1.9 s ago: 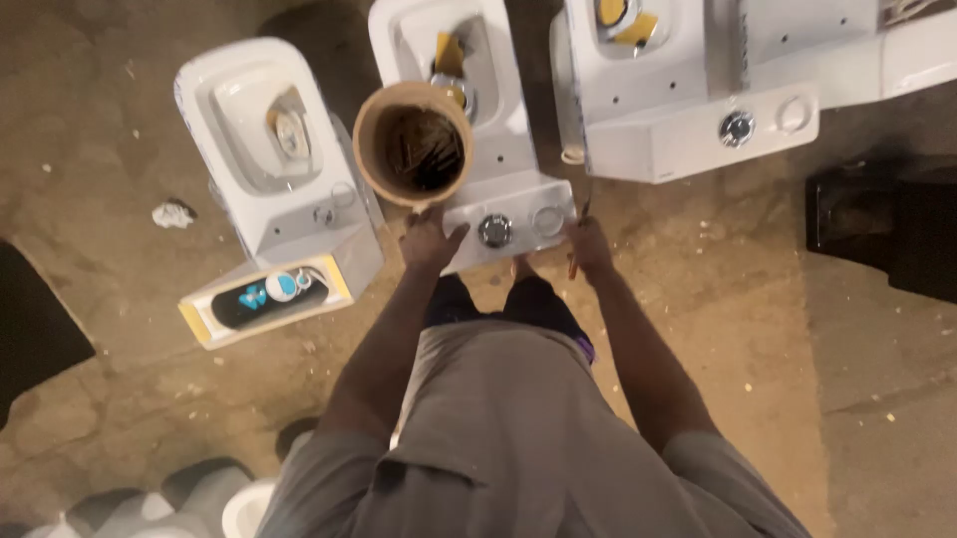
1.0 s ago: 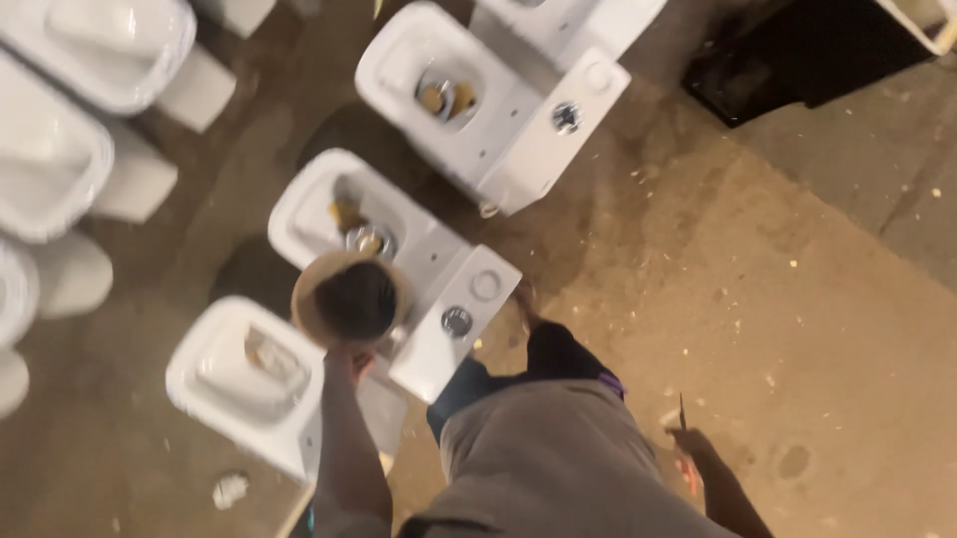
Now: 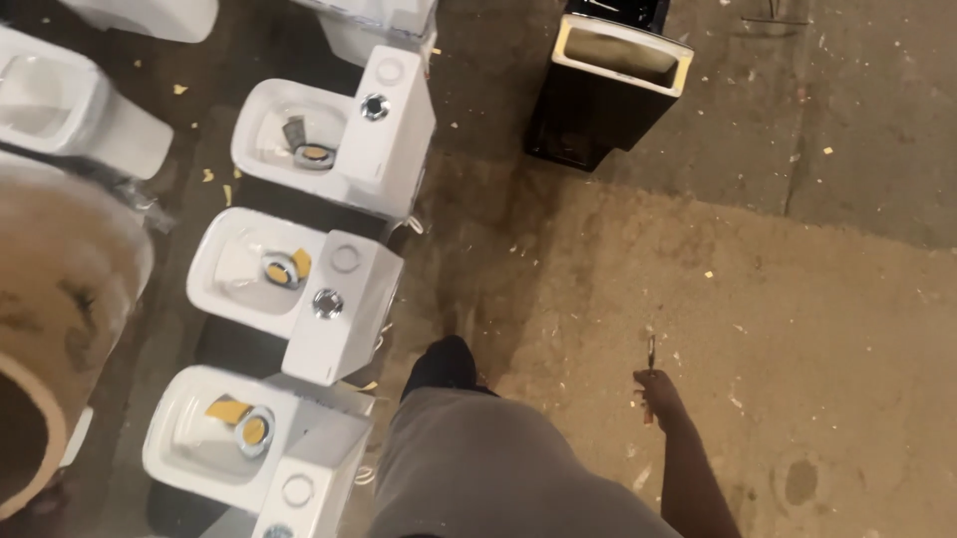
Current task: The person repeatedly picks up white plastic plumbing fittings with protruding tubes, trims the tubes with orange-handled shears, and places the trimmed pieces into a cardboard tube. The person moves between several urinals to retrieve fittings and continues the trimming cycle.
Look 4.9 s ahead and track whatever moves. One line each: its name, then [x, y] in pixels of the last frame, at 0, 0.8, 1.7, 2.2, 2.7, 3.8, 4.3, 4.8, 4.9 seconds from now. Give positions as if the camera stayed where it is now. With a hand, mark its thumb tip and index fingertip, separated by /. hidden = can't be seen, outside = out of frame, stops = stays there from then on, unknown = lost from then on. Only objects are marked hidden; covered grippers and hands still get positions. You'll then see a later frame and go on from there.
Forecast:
cardboard tube: [52, 321] outside outside outside outside outside outside outside outside
orange-handled shears: [650, 374] hidden [893, 62] outside outside outside outside outside outside
right hand: [637, 373]/[636, 377] [706, 384]/[698, 387] [888, 51]/[885, 61] outside outside outside outside outside outside

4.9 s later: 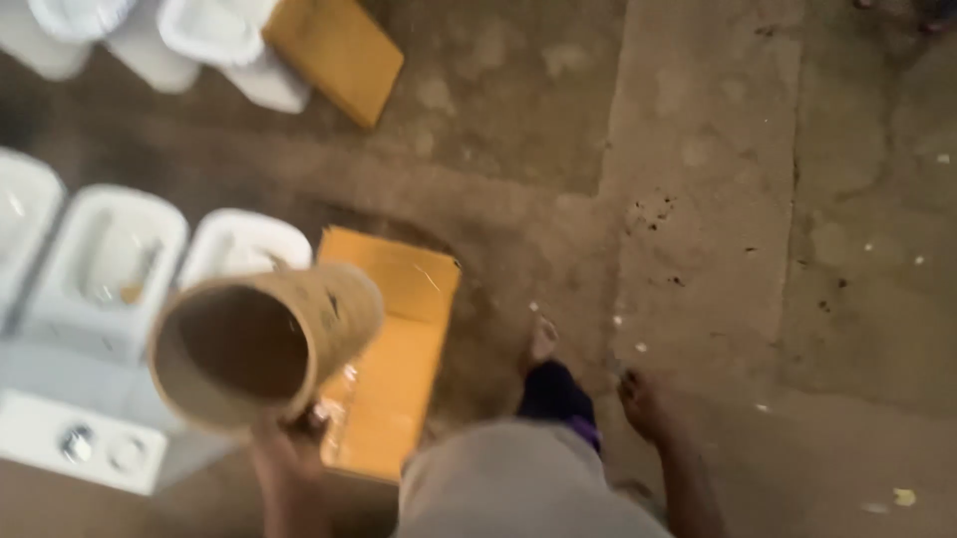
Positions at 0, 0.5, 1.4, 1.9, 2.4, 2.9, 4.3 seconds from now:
cardboard tube: [262, 344] [374, 161] outside outside outside outside outside
orange-handled shears: [624, 377] [681, 132] outside outside outside outside outside
left hand: [276, 391]/[290, 380] [396, 211]/[410, 204] outside outside outside outside outside
right hand: [619, 375]/[625, 371] [681, 144]/[685, 136] outside outside outside outside outside

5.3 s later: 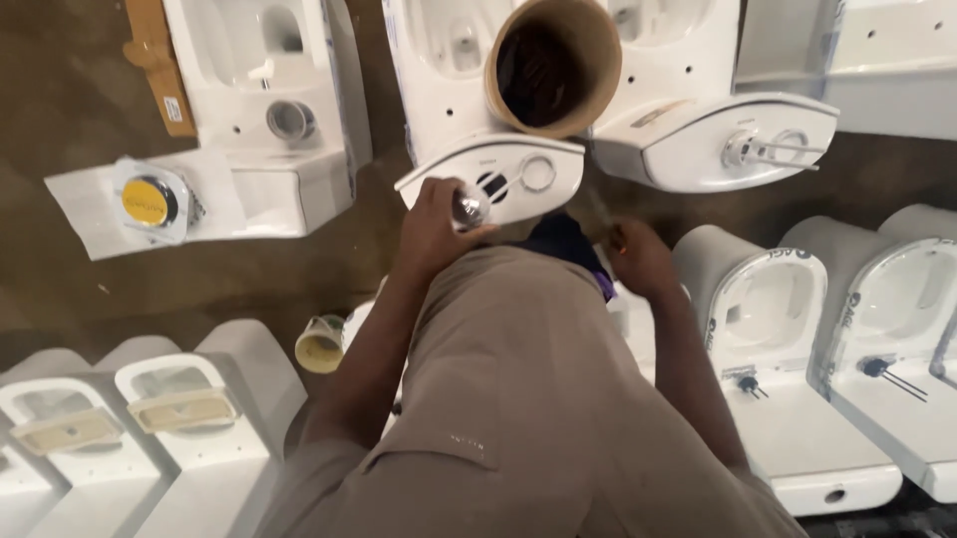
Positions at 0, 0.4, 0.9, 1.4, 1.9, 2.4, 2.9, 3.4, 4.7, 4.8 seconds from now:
orange-handled shears: [610, 232] [636, 204] [647, 221] [583, 200] [571, 182] [538, 156] [541, 126] [557, 88] [560, 72] [558, 74]
chrome flush button with white rods: [473, 203] [510, 187] [442, 172] [476, 133] [478, 123] [479, 108] [488, 98] [520, 55] [532, 38] [532, 36]
left hand: [493, 226]/[461, 183] [531, 204]/[497, 157] [451, 178]/[434, 161] [466, 143]/[465, 123] [469, 131]/[468, 119] [471, 119]/[467, 104] [479, 113]/[473, 95] [508, 58]/[509, 62] [525, 58]/[514, 31] [527, 58]/[513, 32]
right hand: [604, 242]/[609, 224] [625, 216]/[620, 206] [626, 231]/[634, 207] [571, 225]/[569, 212] [563, 202]/[565, 183] [530, 177]/[533, 159] [531, 149]/[532, 134] [544, 113]/[549, 115] [546, 90]/[546, 102] [545, 94]/[544, 104]

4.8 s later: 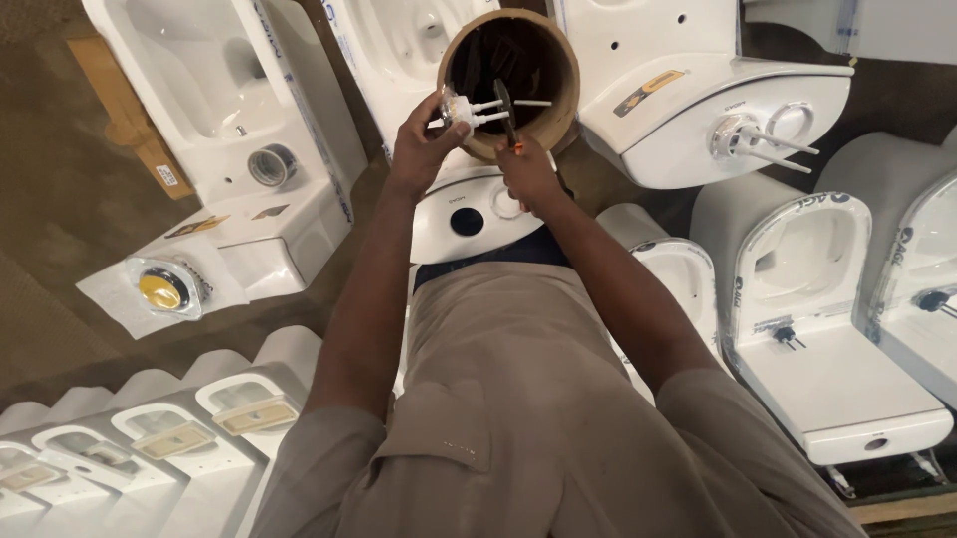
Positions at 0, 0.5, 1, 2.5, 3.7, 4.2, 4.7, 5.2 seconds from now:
orange-handled shears: [508, 120] [568, 205] [534, 261] [498, 250] [531, 247] [513, 225] [509, 208] [505, 180]
chrome flush button with white rods: [462, 114] [430, 223] [459, 232] [465, 231] [437, 238] [448, 218] [449, 206] [450, 178]
left hand: [466, 126]/[451, 92] [461, 232]/[419, 225] [480, 239]/[440, 221] [472, 254]/[456, 213] [445, 269]/[418, 222] [453, 249]/[429, 198] [456, 239]/[431, 187] [452, 210]/[429, 157]
right hand: [498, 145]/[500, 151] [553, 235]/[560, 239] [527, 287]/[533, 278] [490, 287]/[490, 260] [530, 274]/[527, 250] [510, 256]/[507, 232] [504, 237]/[503, 214] [501, 212]/[501, 190]

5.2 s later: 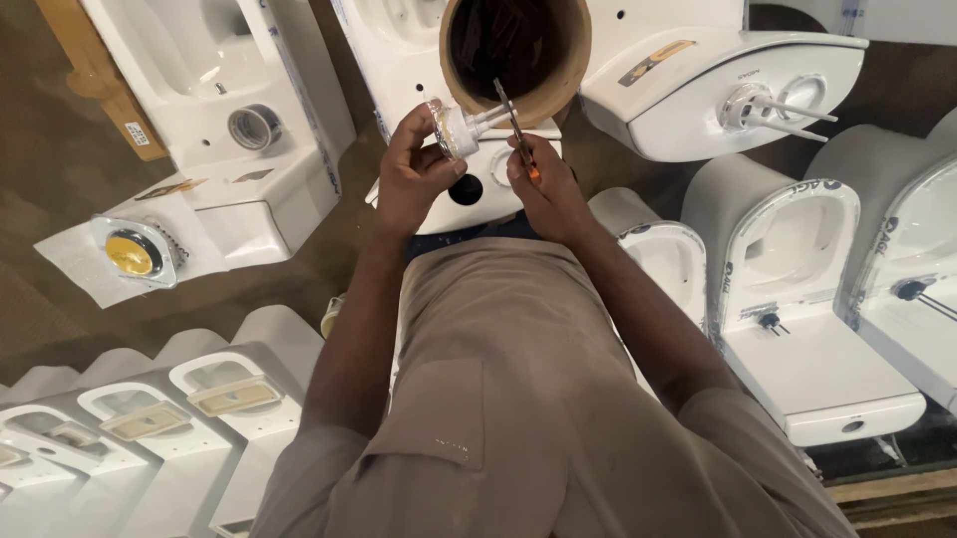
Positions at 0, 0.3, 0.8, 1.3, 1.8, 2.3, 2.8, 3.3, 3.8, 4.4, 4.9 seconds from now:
orange-handled shears: [517, 133] [517, 120] [517, 115] [528, 80] [530, 81] [514, 93] [516, 75] [519, 81] [552, 196] [460, 234] [451, 222]
chrome flush button with white rods: [459, 129] [459, 118] [457, 105] [478, 65] [477, 59] [468, 69] [472, 64] [474, 71] [467, 194] stops
left hand: [460, 164]/[436, 104] [460, 153]/[437, 92] [460, 138]/[435, 76] [481, 89]/[465, 33] [476, 84]/[460, 29] [467, 96]/[455, 40] [473, 92]/[460, 34] [475, 99]/[460, 41] [479, 218]/[461, 177] [464, 211]/[465, 184] [463, 204]/[460, 182]
right hand: [512, 168]/[512, 145] [513, 158]/[513, 132] [510, 145]/[512, 131] [519, 111]/[524, 108] [520, 112]/[523, 109] [501, 122]/[505, 115] [505, 105]/[507, 104] [510, 105]/[511, 109] [539, 221]/[543, 213] [462, 268]/[468, 223] [448, 253]/[461, 211]

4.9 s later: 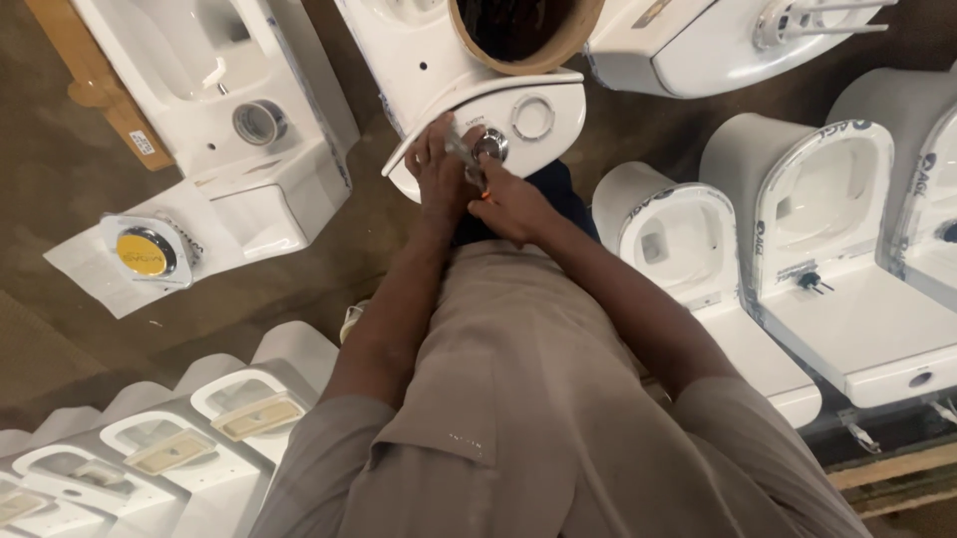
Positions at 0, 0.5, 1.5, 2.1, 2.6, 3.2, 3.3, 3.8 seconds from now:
cardboard tube: [525, 22] [525, 22] outside outside stops
orange-handled shears: [473, 169] [479, 155] [806, 254] [886, 215] outside outside outside outside
chrome flush button with white rods: [787, 22] [787, 22] [787, 22] [787, 22] [784, 21] [755, 32] [743, 47] [754, 31]
left hand: [482, 152]/[478, 126] [477, 160]/[477, 127] outside outside outside [829, 26]/outside [820, 29]/outside [829, 31]/outside
right hand: [473, 203]/[483, 157] [477, 192]/[481, 160] [796, 256]/[789, 264] [870, 212]/[869, 208] outside [932, 1]/outside [916, 2]/outside [938, 1]/outside

